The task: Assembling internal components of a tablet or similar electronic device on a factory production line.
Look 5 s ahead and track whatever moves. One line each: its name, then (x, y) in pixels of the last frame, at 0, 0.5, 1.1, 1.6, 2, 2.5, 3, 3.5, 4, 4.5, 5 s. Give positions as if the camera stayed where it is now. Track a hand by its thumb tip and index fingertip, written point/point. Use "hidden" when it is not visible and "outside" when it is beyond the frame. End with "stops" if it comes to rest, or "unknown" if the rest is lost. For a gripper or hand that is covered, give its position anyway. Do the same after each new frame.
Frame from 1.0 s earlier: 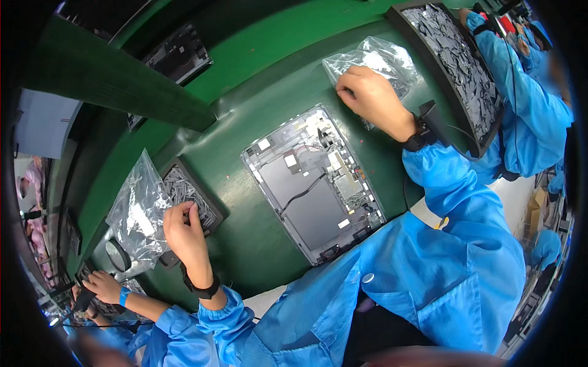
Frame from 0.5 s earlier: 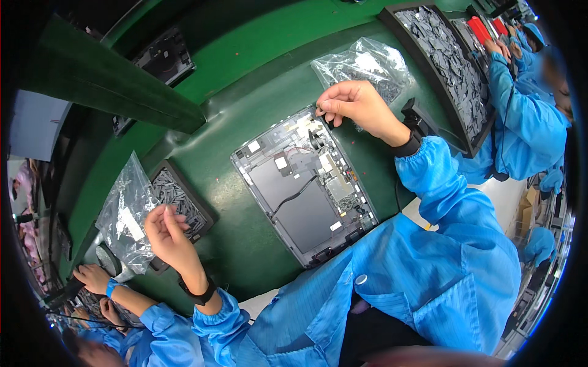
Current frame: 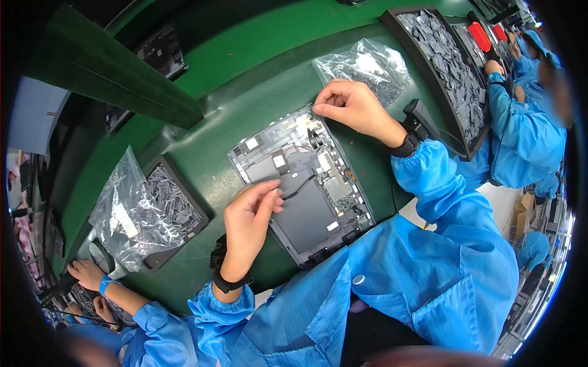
thin gray plastic strip: (278, 186) (280, 185) (279, 185) (287, 170) (305, 170) (297, 115) (296, 113) (296, 113) hidden hidden hidden
flat gray cover plate: (300, 161) (300, 161) (300, 161) (300, 161) (300, 161) (300, 161) (300, 161) (300, 161) (300, 161) (308, 167) (308, 132)
left hand: (273, 193)/(274, 180) (276, 190)/(277, 182) (274, 190)/(274, 180) (281, 180)/(270, 161) (296, 177)/(293, 152) (289, 118)/(288, 114) (293, 121)/(290, 116) (290, 121)/(287, 123) (270, 140)/(270, 133) (296, 178)/(290, 169) (298, 117)/(298, 114)
right hand: (318, 109)/(319, 106) (318, 108)/(314, 101) (322, 113)/(312, 104) (305, 160)/(296, 154) (317, 168)/(314, 161) (311, 118)/(312, 111) (314, 117)/(314, 111) (309, 114)/(314, 109) (322, 148)/(324, 132) (325, 162)/(331, 153) (337, 145)/(328, 135)

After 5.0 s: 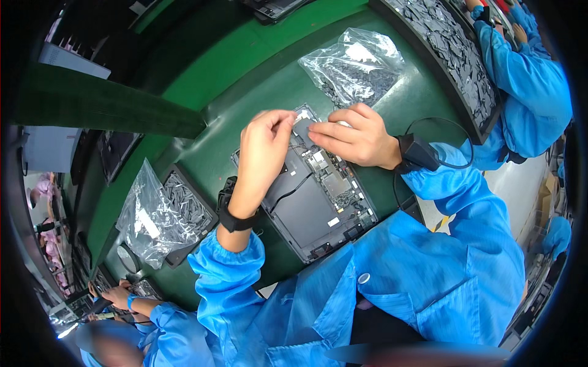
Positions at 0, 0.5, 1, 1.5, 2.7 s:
open gray tablet chassis: (305, 183) (305, 183) (305, 183) (312, 185) (274, 76)
flat gray cover plate: (304, 130) (302, 117) (300, 116) (304, 117) (224, 35)
left hand: (290, 118)/(291, 114) (287, 119)/(288, 110) (285, 120)/(289, 110) (271, 147)/(260, 121) (257, 101)/(257, 92)
right hand: (329, 141)/(318, 132) (320, 135)/(312, 129) (324, 135)/(311, 125) (319, 109)/(304, 94) (360, 90)/(347, 67)

